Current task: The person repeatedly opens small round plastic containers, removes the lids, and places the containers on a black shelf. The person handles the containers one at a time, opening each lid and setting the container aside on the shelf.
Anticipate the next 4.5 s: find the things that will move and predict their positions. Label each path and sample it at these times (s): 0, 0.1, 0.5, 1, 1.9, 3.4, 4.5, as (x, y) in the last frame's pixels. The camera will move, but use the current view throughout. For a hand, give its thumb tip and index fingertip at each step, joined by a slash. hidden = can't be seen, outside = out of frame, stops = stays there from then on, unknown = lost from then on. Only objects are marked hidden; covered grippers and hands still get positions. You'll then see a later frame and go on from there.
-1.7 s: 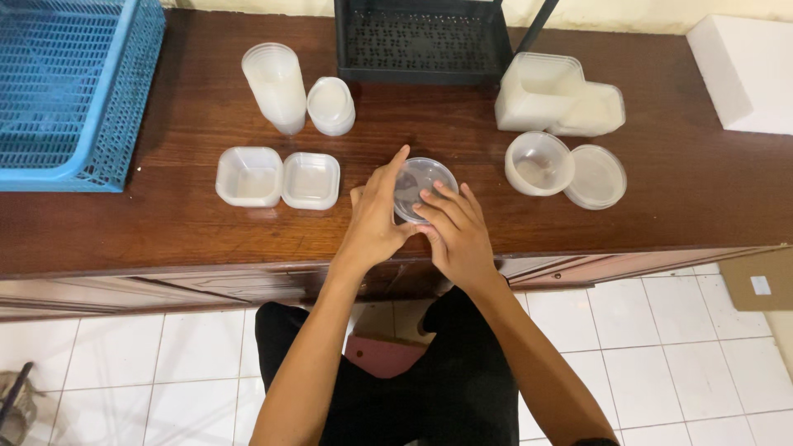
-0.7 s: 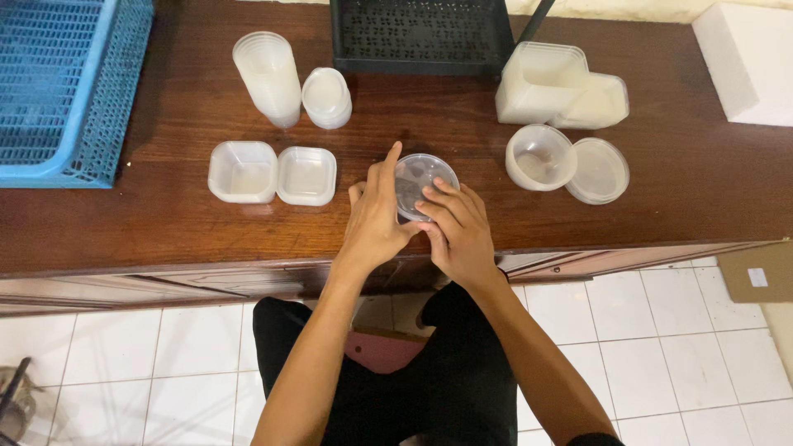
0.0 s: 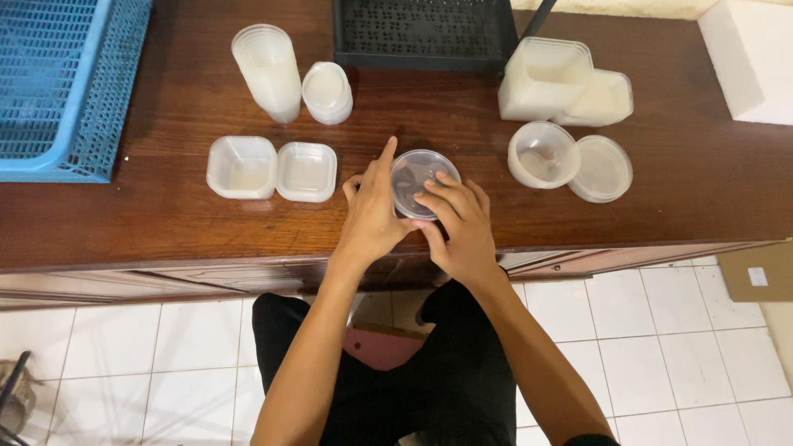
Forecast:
left hand: (427, 226)/(392, 140) (426, 227)/(391, 142) (426, 225)/(403, 152) (434, 230)/(401, 145) (433, 228)/(403, 149) (426, 237)/(408, 153) (423, 241)/(409, 153)
right hand: (415, 221)/(419, 197) (416, 220)/(419, 197) (418, 220)/(420, 202) (422, 220)/(423, 206) (418, 217)/(426, 204) (433, 215)/(430, 199) (442, 197)/(440, 189)

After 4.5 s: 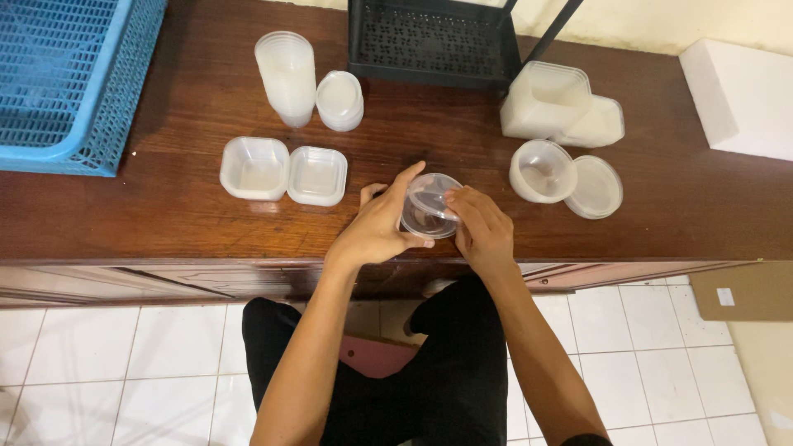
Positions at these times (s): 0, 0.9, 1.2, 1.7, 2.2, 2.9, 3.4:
clear round plastic container: (431, 209) (435, 213) (425, 203) (403, 184) (419, 193) (465, 210) (559, 157)
clear round plastic lid: (436, 197) (444, 190) (470, 163) (454, 192) (469, 220) (548, 240) (598, 181)
left hand: (431, 248)/(421, 163) (427, 255)/(415, 161) (420, 242)/(409, 171) (411, 222)/(391, 166) (428, 233)/(403, 190) (465, 247)/(451, 224) (559, 194)/(560, 158)
right hand: (452, 206)/(451, 199) (471, 193)/(492, 185) (484, 180)/(495, 178) (461, 208)/(470, 210) (452, 257)/(484, 236) (556, 268)/(557, 267) (607, 205)/(607, 198)

